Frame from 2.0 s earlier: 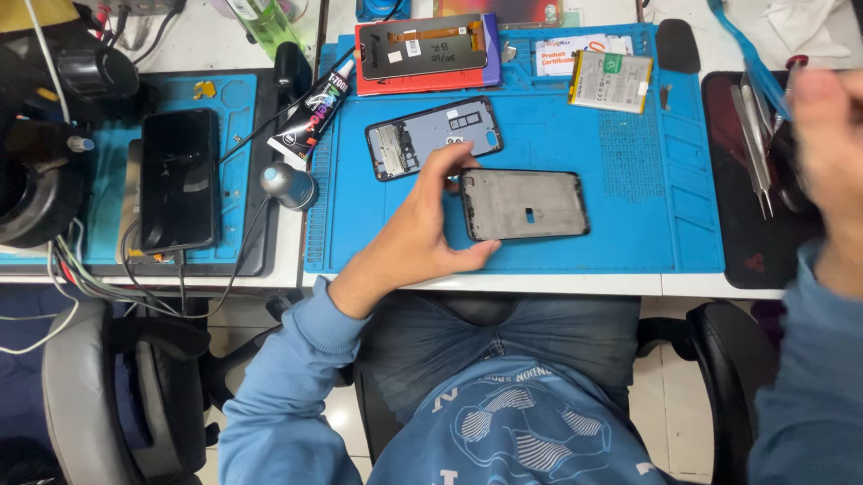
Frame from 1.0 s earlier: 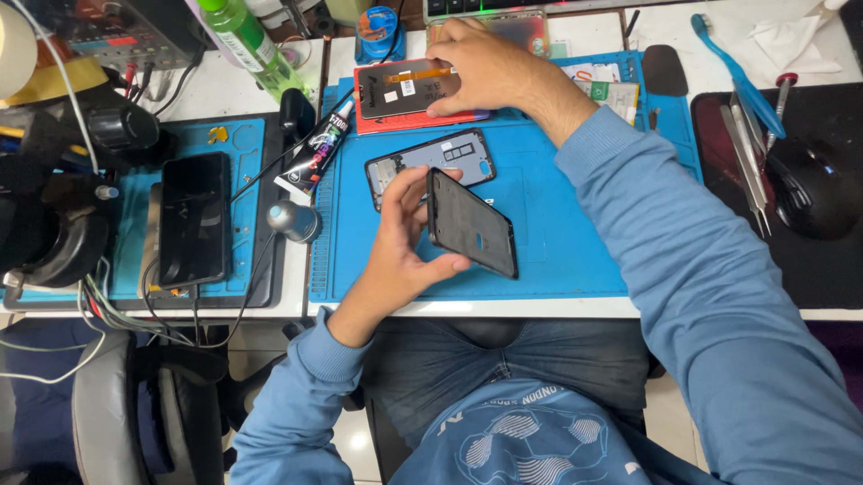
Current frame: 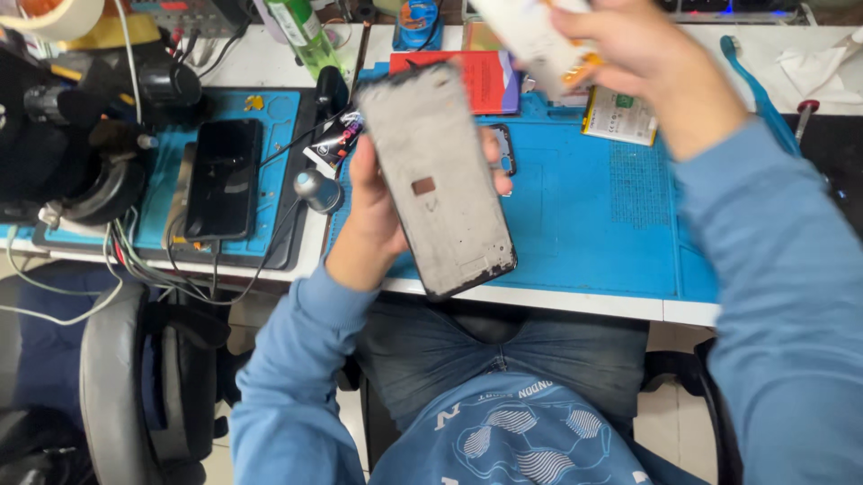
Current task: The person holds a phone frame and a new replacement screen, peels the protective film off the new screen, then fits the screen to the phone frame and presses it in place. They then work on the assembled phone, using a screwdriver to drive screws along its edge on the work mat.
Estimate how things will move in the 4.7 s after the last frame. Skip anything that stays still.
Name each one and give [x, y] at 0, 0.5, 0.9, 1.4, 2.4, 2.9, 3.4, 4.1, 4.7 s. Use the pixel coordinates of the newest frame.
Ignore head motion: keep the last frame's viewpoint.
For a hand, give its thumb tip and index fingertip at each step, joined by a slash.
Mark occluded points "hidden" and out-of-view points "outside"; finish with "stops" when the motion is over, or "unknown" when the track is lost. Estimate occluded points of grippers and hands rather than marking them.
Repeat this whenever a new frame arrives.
grey phone frame with black rim: [436, 179] [566, 150] [559, 188] [569, 196] [565, 170] [550, 136] [557, 138] [517, 113] [483, 105]
replacement screen with orange flex cable: [537, 30] [646, 81] [649, 97] [650, 101] [652, 100] [656, 98] [664, 87] [673, 100] [675, 101]
left hand: [358, 139]/[468, 105] [493, 81]/[607, 126] [494, 125]/[602, 161] [498, 130]/[614, 169] [519, 159]/[571, 119] [535, 154]/[490, 98] [477, 139]/[519, 98] [430, 71]/[546, 55] [374, 85]/[498, 36]
right hand: [516, 2]/outside [673, 67]/[643, 51] [675, 102]/[635, 81] [678, 110]/[637, 96] [685, 103]/[634, 95] [688, 102]/[639, 84] [699, 93]/[648, 70] [708, 91]/[656, 78] [702, 105]/[657, 90]

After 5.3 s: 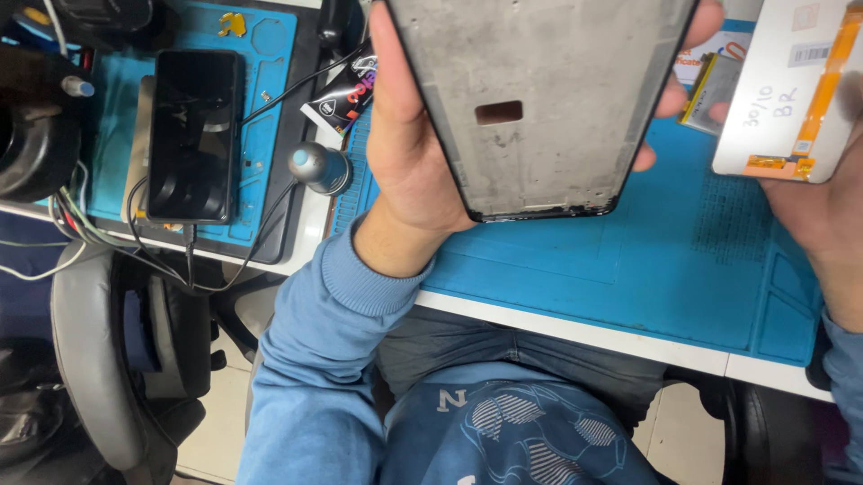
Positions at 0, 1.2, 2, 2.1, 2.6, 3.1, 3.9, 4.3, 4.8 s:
grey phone frame with black rim: [546, 74] [528, 47] [615, 200] [618, 213] [615, 222] [612, 222] [608, 188] [593, 162] [607, 170]
replacement screen with orange flex cable: [793, 70] [842, 69] [848, 75] [849, 79] [843, 80] [837, 83] [835, 84] [824, 85] [828, 80]
left hand: [371, 36]/outside outside [514, 134]/[681, 172] [516, 151]/[684, 180] [530, 197]/[685, 158] [538, 208]/[686, 150] [527, 139]/[667, 140] [518, 102]/[642, 117] [521, 98]/[653, 135]
right hand: outside/[783, 33] outside outside/[833, 14] outside/[836, 12] outside/[834, 16] outside/[826, 20] outside/[827, 21] outside/[824, 23] outside/[821, 13]

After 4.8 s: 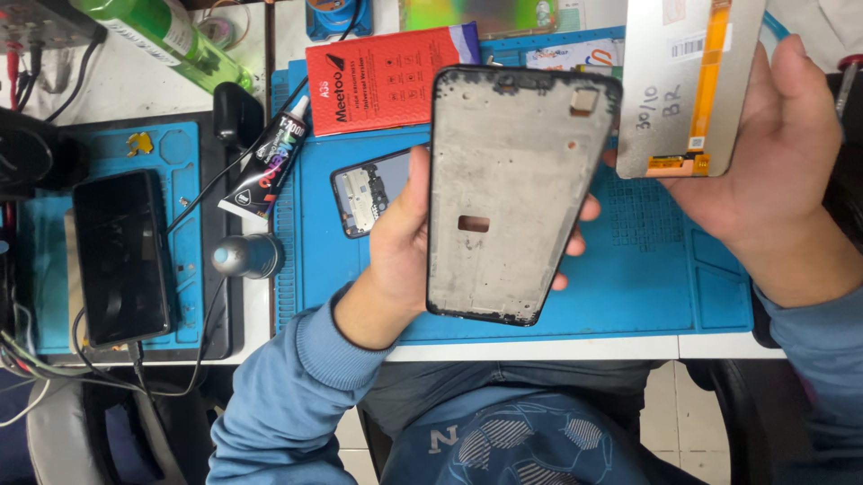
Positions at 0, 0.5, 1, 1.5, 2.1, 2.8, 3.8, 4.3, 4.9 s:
grey phone frame with black rim: [512, 193] [523, 204] [527, 203] [523, 197] stops
left hand: [410, 151]/[549, 149] [424, 156]/[561, 162] [429, 153]/[562, 160] [425, 149]/[560, 153] stops
right hand: [786, 47]/[666, 7] [783, 50]/[673, 17] [770, 46]/[667, 17] [769, 43]/[663, 14] [769, 56]/[662, 16] [770, 46]/[665, 14] stops

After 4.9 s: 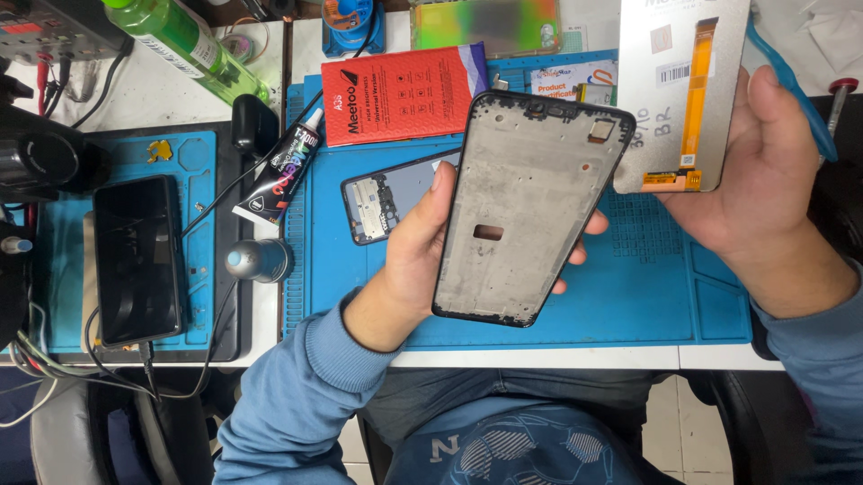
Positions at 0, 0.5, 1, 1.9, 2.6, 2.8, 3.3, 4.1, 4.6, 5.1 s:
grey phone frame with black rim: [525, 207] [524, 206] [544, 229] [542, 239] [518, 265] [518, 271] [491, 197] [546, 230] [550, 233] [477, 180]
replacement screen with orange flex cable: [680, 82] [680, 82] [685, 80] [687, 79] [686, 79] [684, 78] [681, 83] [625, 124] [608, 130] [637, 112]
left hand: [436, 162]/[561, 166] [438, 162]/[560, 164] [445, 169]/[575, 198] [452, 162]/[579, 209] [424, 228]/[584, 206] [422, 241]/[590, 203] [405, 210]/[520, 121] [494, 236]/[564, 178] [499, 240]/[569, 190] [400, 156]/[511, 135]
right hand: [761, 67]/[663, 39] [764, 77]/[663, 44] [762, 62]/[654, 43] [765, 61]/[653, 37] [764, 65]/[662, 38] [761, 61]/[663, 38] [764, 64]/[662, 45] [621, 202]/[642, 111] [611, 205]/[627, 115] [701, 101]/[610, 87]

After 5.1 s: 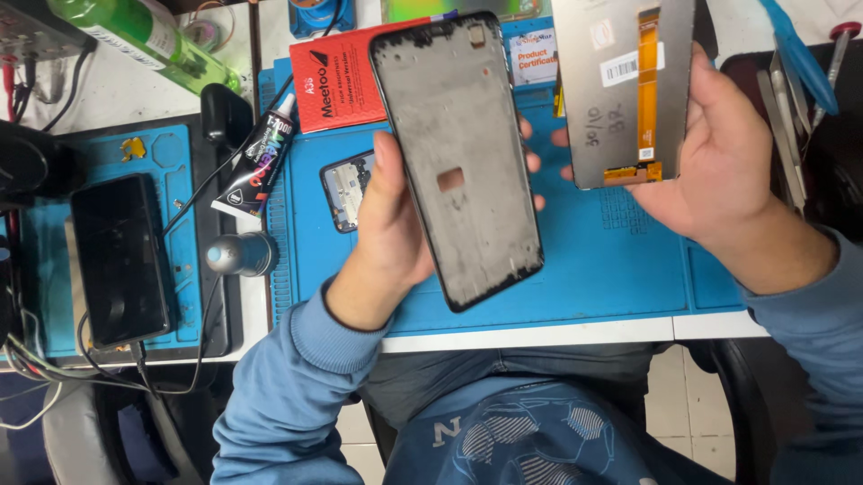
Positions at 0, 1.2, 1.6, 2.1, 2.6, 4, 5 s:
grey phone frame with black rim: [458, 159] [458, 76] [530, 100] [508, 90] [526, 148] [494, 117] [536, 156]
replacement screen with orange flex cable: [624, 75] [646, 47] [672, 34] [651, 51] [637, 82] [621, 86] [621, 86]
left hand: [375, 139]/[492, 109] [357, 27]/[507, 16] [411, 40]/[582, 36] [402, 37]/[547, 29] [450, 107]/[551, 105] [427, 84]/[532, 67] [465, 116]/[568, 118]
right hand: [692, 59]/[596, 51] [740, 20]/[623, 9] [742, 26]/[642, 38] [713, 50]/[632, 25] [638, 87]/[644, 35] outside [659, 79]/[679, 25]

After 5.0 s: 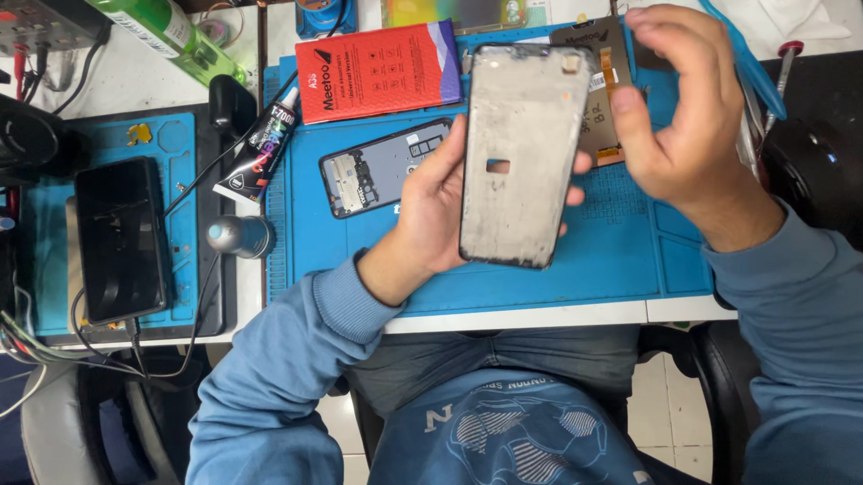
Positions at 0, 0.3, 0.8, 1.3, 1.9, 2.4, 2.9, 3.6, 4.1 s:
grey phone frame with black rim: [522, 155] [547, 191] [568, 175] [549, 143] [540, 192] [548, 241] [503, 271] [536, 269] [474, 244]
left hand: [457, 116]/[552, 120] [476, 146]/[576, 162] [500, 135]/[586, 158] [476, 105]/[570, 116] [442, 151]/[580, 142] [445, 202]/[588, 192] [429, 240]/[538, 239] [479, 239]/[558, 224] [417, 229]/[497, 196]
right hand: [632, 87]/[648, 38] [614, 100]/[648, 47] [616, 100]/[646, 46] [626, 89]/[642, 51] [604, 102]/[620, 60] [589, 110]/[613, 60] [595, 106]/[614, 69] [588, 184]/[549, 195] [602, 92]/[628, 64]

